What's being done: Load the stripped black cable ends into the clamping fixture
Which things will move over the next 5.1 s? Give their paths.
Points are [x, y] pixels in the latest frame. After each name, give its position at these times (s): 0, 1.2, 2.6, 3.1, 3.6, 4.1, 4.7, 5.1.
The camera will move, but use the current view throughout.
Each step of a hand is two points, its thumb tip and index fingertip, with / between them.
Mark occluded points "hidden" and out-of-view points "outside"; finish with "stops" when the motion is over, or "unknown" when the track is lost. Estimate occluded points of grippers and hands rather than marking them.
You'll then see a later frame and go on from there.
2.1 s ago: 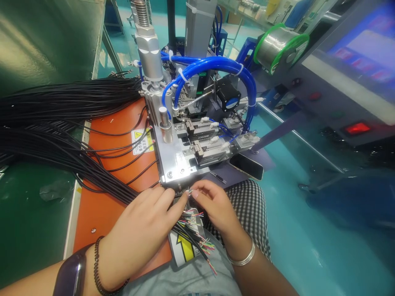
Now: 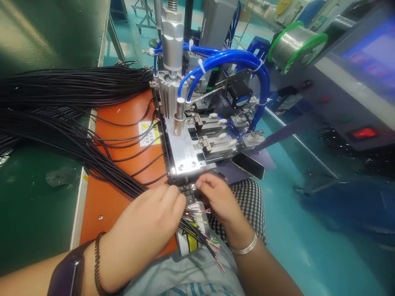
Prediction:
bundle of black cables: [111, 176] [103, 167] [104, 173] [106, 176] [107, 173] [109, 171] stops
black cable with stripped end: hidden [183, 196] [185, 198] [189, 192] [189, 189] stops
left hand: [166, 207]/[176, 205] [160, 200]/[176, 185] [164, 207]/[170, 216] [168, 212]/[186, 195] [173, 206]/[191, 191] [173, 199]/[190, 188] [173, 201]/[190, 189] [170, 201]/[192, 189]
right hand: [196, 183]/[197, 188] [198, 200]/[189, 199] [191, 199]/[186, 200] [195, 191]/[194, 197] [195, 189]/[198, 196] [198, 187]/[199, 192] stops

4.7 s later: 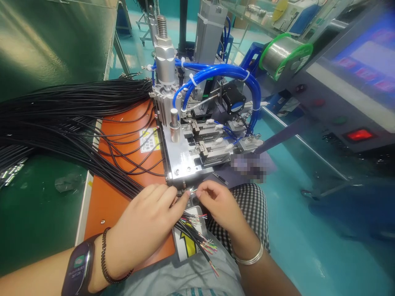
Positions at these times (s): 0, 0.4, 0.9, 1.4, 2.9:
right hand: [197, 192]/[197, 196] [196, 191]/[197, 194] [197, 187]/[196, 193] [197, 188]/[196, 193] [195, 190]/[192, 187]

